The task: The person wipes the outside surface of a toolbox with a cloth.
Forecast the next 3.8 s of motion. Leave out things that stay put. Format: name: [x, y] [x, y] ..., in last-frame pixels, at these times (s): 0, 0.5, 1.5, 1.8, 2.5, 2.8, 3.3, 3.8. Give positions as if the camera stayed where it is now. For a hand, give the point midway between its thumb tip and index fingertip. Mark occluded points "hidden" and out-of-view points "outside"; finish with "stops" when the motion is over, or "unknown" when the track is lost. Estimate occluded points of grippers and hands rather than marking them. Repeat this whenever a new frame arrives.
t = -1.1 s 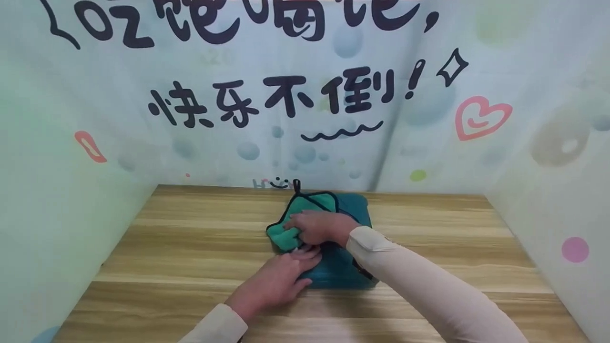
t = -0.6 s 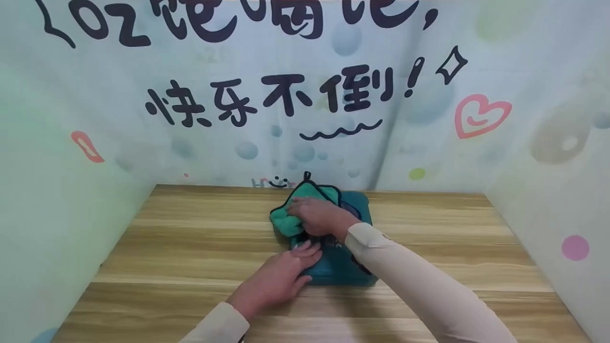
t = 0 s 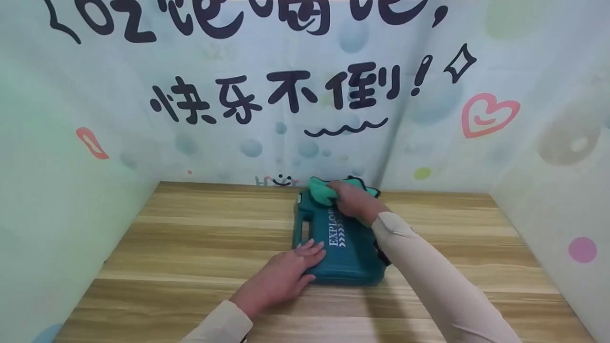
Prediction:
green cloth with black trim: [341, 191] [346, 195] [331, 226] [330, 241] [352, 244] [361, 218] [445, 206] hidden
left hand: [321, 258] [321, 257] [309, 248] stops
right hand: [326, 188] [332, 193] [316, 231] [316, 249] [350, 248] [361, 217] [448, 189] unknown

